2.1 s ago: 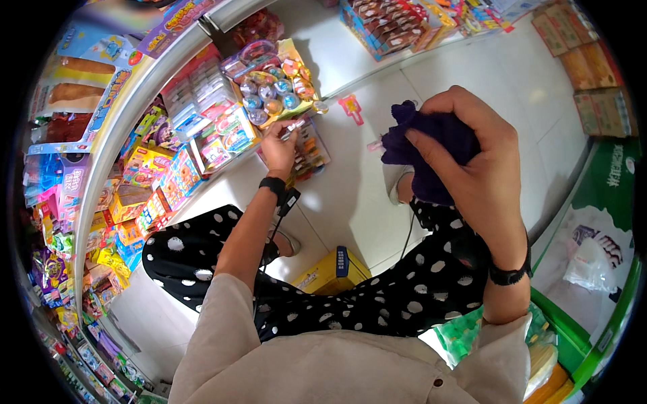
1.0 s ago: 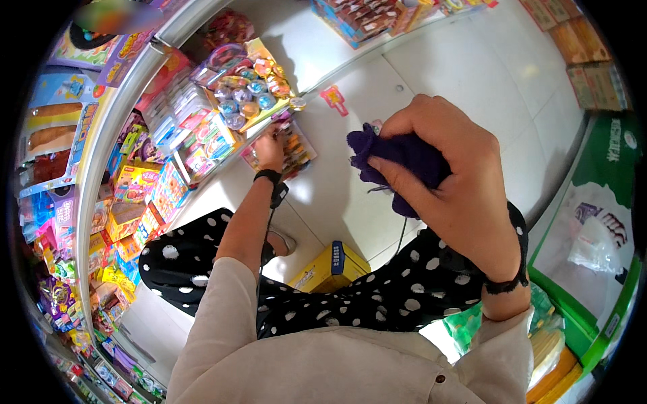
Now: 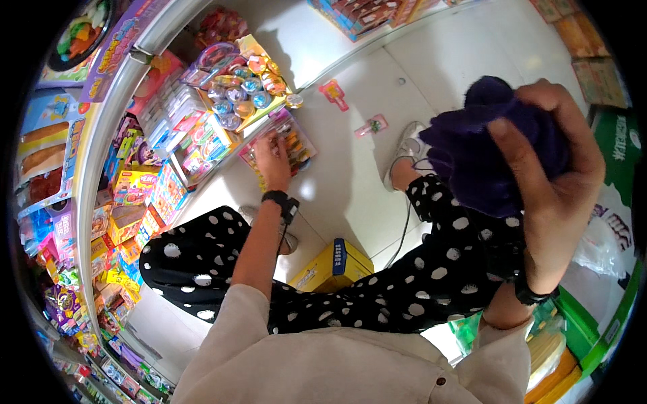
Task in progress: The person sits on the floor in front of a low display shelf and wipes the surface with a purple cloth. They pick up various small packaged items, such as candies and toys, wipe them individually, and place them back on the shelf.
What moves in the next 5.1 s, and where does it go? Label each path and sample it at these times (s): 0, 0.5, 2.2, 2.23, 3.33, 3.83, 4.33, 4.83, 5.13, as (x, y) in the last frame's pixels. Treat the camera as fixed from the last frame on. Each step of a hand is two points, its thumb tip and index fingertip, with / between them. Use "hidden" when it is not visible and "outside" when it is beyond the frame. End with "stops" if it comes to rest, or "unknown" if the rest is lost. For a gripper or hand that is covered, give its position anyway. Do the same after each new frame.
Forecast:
purple cloth: (490, 149) (507, 150) (329, 210) (328, 210) (317, 223) (315, 230) (308, 212) (302, 210) (297, 204)
pink candy packet with green toy: (373, 125) (373, 125) (282, 227) (281, 228) (302, 248) (282, 248) (268, 218) (265, 222) (256, 206)
left hand: (286, 139)/(279, 133) (365, 146)/(365, 126) (311, 248)/(300, 184) (310, 248)/(300, 186) (323, 265)/(323, 253) (297, 262)/(306, 232) (270, 206)/(272, 207) (263, 222)/(265, 206) (268, 204)/(253, 196)
right hand: (494, 133)/(507, 106) (532, 146)/(542, 115) (308, 206)/(300, 180) (305, 209)/(298, 182) (314, 234)/(311, 215) (294, 236)/(296, 214) (290, 219)/(289, 196) (286, 222)/(282, 193) (282, 218)/(283, 190)

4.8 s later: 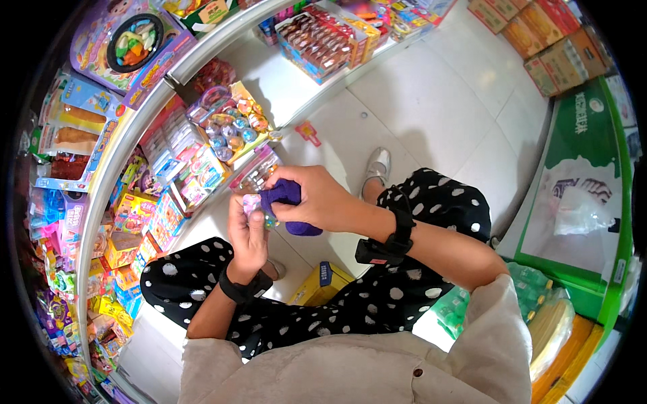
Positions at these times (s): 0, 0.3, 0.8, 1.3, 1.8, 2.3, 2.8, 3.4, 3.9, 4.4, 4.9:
purple cloth: (287, 200) (283, 194) (300, 167) (365, 111) (359, 125) (341, 141) (343, 146) (351, 146) (364, 151) (361, 159) (370, 148)
pink candy packet with green toy: (259, 209) (251, 202) (288, 185) (246, 159) (249, 160) (257, 169) hidden hidden hidden hidden hidden
left hand: (257, 210)/(258, 203) (260, 202)/(248, 198) (281, 189)/(274, 177) (252, 164)/(242, 158) (257, 164)/(250, 158) (262, 173)/(255, 169) (268, 170)/(265, 162) (269, 162)/(269, 160) (258, 169)/(259, 168) (264, 166)/(265, 166) (267, 162)/(266, 160)
right hand: (275, 209)/(272, 189) (272, 203)/(272, 184) (304, 170)/(307, 156) (353, 109)/(361, 96) (344, 126)/(352, 118) (336, 145)/(336, 129) (333, 152)/(335, 135) (348, 154)/(348, 135) (361, 159)/(367, 138) (360, 167)/(367, 149) (366, 156)/(375, 137)

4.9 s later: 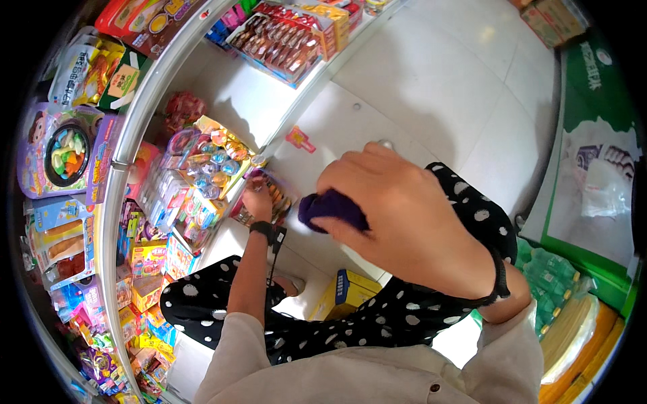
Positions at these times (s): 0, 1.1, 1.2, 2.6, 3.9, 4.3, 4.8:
purple cloth: (332, 210) (360, 174) (356, 174) (195, 270) (265, 211) (259, 208) (264, 208)
pink candy packet with orange toy: (299, 138) (311, 159) (317, 163) (191, 265) (256, 194) (247, 197) hidden
left hand: (263, 181)/(262, 179) (314, 159)/(302, 146) (318, 164)/(305, 149) (212, 263)/(193, 249) (264, 190)/(254, 183) (254, 194)/(246, 189) (259, 191)/(252, 186)
right hand: (330, 218)/(336, 196) (362, 188)/(356, 152) (354, 186)/(352, 155) (213, 264)/(176, 266) (243, 184)/(227, 169) (240, 186)/(223, 173) (259, 184)/(234, 174)

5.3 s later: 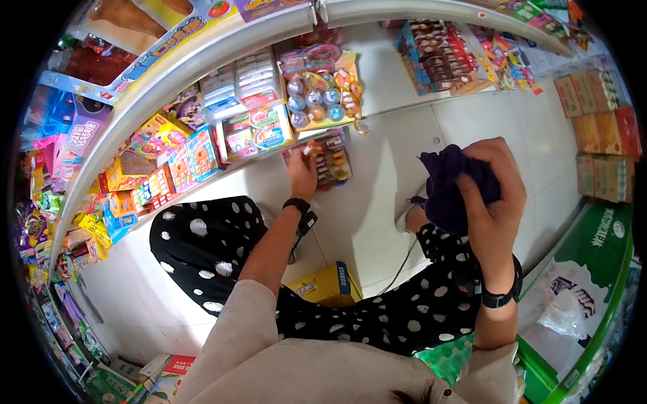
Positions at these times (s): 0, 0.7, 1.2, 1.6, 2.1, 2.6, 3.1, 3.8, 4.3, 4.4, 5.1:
purple cloth: (453, 187) (368, 180) (351, 182) (350, 183) (345, 186) (349, 185) (348, 204) (391, 79) (374, 53) (369, 55) (379, 157)
left hand: (313, 155)/(305, 148) (274, 162)/(266, 160) (289, 165)/(280, 161) (308, 160)/(303, 154) (319, 157)/(318, 145) (339, 198)/(341, 181) (288, 173)/(284, 177) (318, 167)/(312, 165) (329, 170)/(323, 165) (331, 167)/(325, 162) (316, 150)/(316, 129)
right hand: (461, 175)/(468, 159) (367, 161)/(361, 156) (343, 160)/(339, 154) (346, 162)/(342, 158) (344, 165)/(341, 160) (347, 157)/(345, 152) (345, 185)/(347, 174) (366, 86)/(368, 70) (361, 60)/(351, 50) (363, 68)/(352, 59) (360, 141)/(367, 134)

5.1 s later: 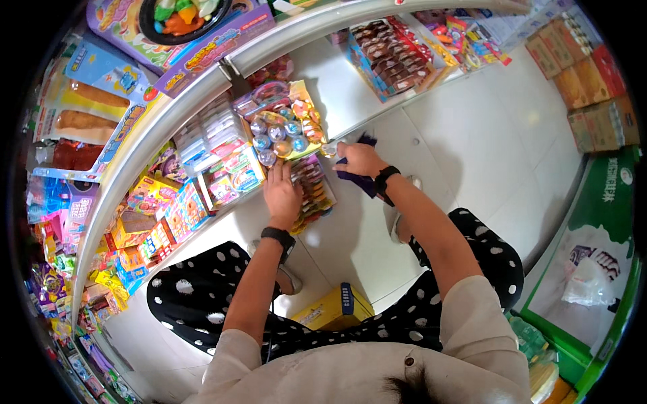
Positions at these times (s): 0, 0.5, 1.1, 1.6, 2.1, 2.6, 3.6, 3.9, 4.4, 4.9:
purple cloth: (359, 174) (334, 150) (331, 152) (332, 149) (332, 161) (332, 162) (372, 195) (373, 206) (443, 163) (428, 132)
pink display box of toy candies: (308, 192) (308, 192) (308, 192) (308, 192) (308, 192) (308, 192) (306, 198) (321, 202) (380, 146) (370, 104)
round foil-topped lollipop: (330, 149) (326, 125) (329, 130) (328, 123) (328, 124) (332, 132) (336, 134) (336, 134) hidden hidden
left hand: (295, 181)/(289, 162) (299, 189)/(294, 166) (320, 169)/(320, 146) (312, 133)/(314, 122) (313, 134)/(316, 120) (294, 181)/(290, 166) (279, 205)/(281, 209) (296, 216)/(298, 220) (344, 157)/(342, 180) (339, 115)/(339, 130)
right hand: (336, 163)/(342, 153) (321, 135)/(327, 126) (330, 130)/(337, 127) (329, 125)/(337, 124) (324, 127)/(333, 126) (319, 149)/(337, 136) (335, 190)/(339, 189) (358, 191)/(360, 190) (426, 142)/(432, 140) (412, 102)/(416, 104)

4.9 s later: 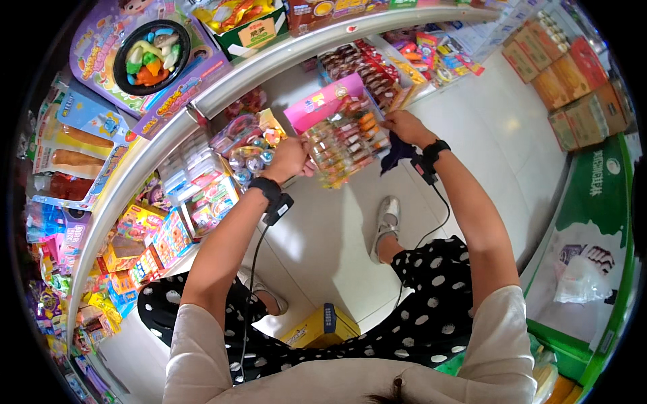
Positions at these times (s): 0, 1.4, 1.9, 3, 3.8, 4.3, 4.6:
purple cloth: (398, 151) (376, 149) (367, 146) (356, 138) (352, 142) (362, 152) (360, 163)
pink display box of toy candies: (339, 129) (335, 135) (329, 128) (317, 114) (313, 107) stops
blue box of brown snack packets: (361, 71) (361, 71) (361, 71) (361, 71) (361, 71) (358, 80) (364, 93)
left hand: (309, 143)/(310, 157) (296, 163)/(298, 179) (289, 141)/(294, 162) (287, 138)/(284, 138) (305, 173)/(296, 130) (297, 165)/(291, 121) (303, 175)/(292, 135)
right hand: (381, 124)/(386, 125) (359, 124)/(358, 119) (349, 114)/(351, 107) (339, 111)/(350, 114) (348, 113)/(346, 111) (365, 125)/(362, 117) (377, 129)/(384, 134)

